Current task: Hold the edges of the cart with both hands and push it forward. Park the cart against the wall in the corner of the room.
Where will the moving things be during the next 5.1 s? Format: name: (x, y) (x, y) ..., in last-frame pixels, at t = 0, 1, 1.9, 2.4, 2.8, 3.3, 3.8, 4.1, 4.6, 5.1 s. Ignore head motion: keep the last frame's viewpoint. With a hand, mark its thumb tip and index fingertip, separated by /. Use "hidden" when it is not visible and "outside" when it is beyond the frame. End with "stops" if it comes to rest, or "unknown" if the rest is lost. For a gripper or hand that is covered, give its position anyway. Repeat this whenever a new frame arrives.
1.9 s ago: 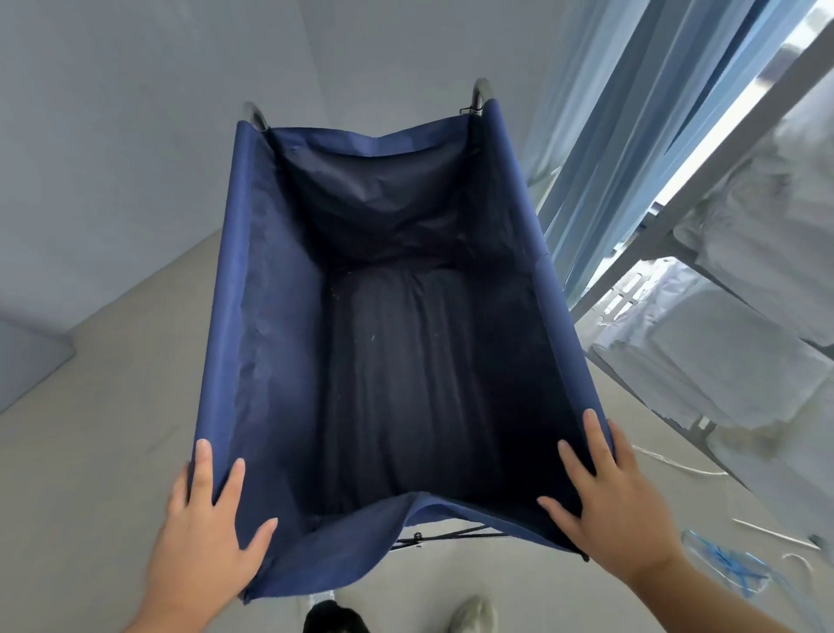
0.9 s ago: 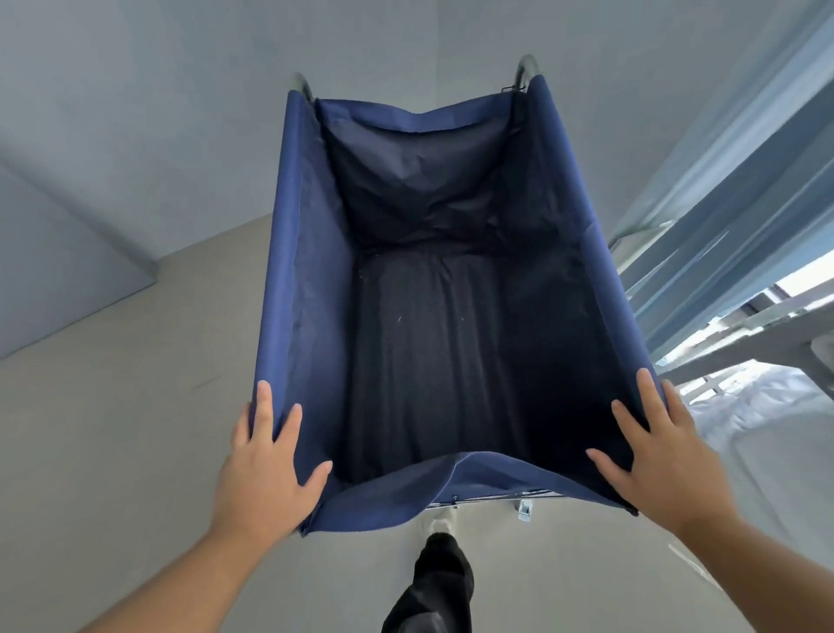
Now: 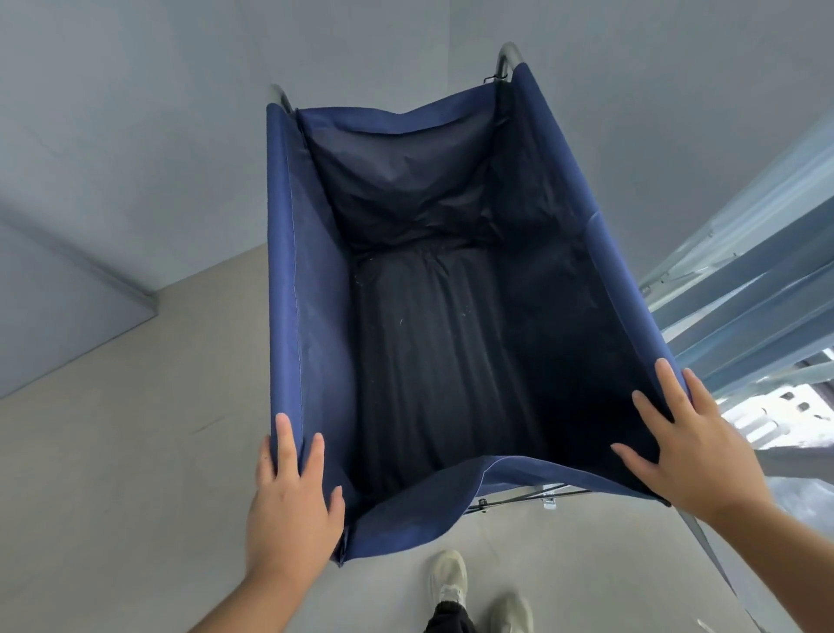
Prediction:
navy blue fabric laundry cart: (437, 320) (439, 220) (431, 153) (431, 129) (432, 123) (443, 119) (453, 90) (466, 54) (477, 71) (488, 71)
left hand: (336, 507)/(316, 450) (363, 388)/(334, 346) (381, 294)/(351, 264) (393, 264)/(365, 235) (399, 258)/(374, 228) (411, 257)/(383, 228) (506, 120)/(466, 105) (556, 55)/(546, 8) (562, 55)/(537, 37) (576, 48)/(549, 42)
right hand: (619, 440)/(642, 402) (600, 304)/(607, 269) (585, 217)/(588, 183) (588, 183)/(589, 150) (589, 169)/(590, 142) (595, 166)/(596, 139) (607, 138)/(614, 112) (600, 117)/(612, 106) (609, 113)/(616, 118) (617, 117)/(627, 114)

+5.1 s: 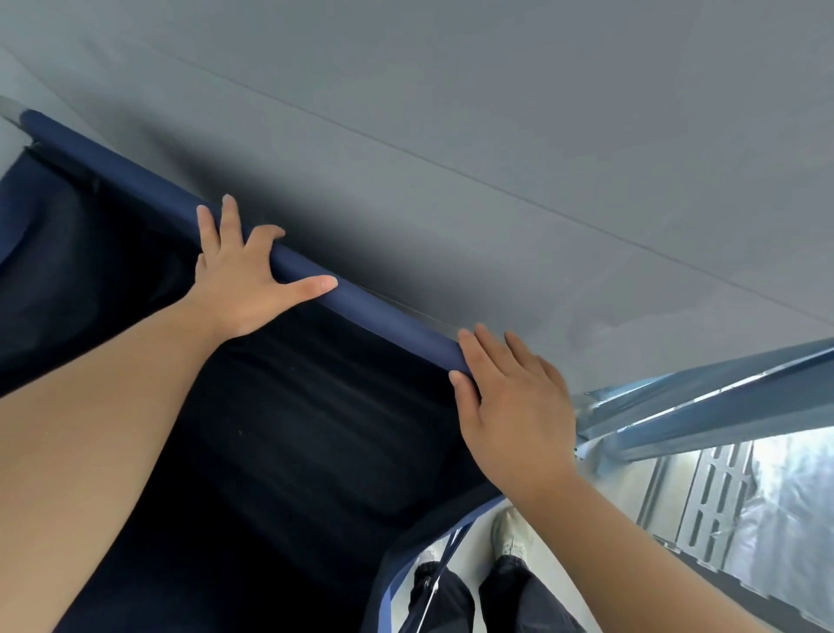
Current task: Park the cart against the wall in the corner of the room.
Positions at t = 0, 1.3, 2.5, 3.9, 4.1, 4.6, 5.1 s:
navy blue fabric laundry cart: (195, 424) (223, 507) (205, 551) (202, 531) (203, 529) (207, 518) (223, 523)
left hand: (330, 278)/(281, 230) outside outside outside outside outside outside
right hand: (463, 371)/(470, 336) (458, 403)/(429, 342) (445, 418)/(428, 345) (445, 407)/(429, 336) stops

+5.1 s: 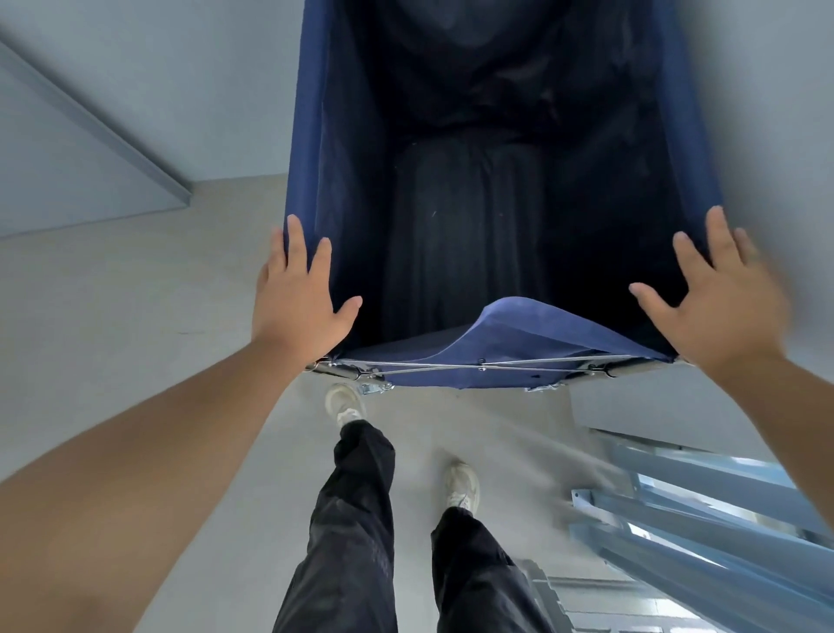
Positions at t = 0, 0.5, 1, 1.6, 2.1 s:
navy blue fabric laundry cart: (489, 176) (484, 163) (476, 153) (470, 142) (465, 144)

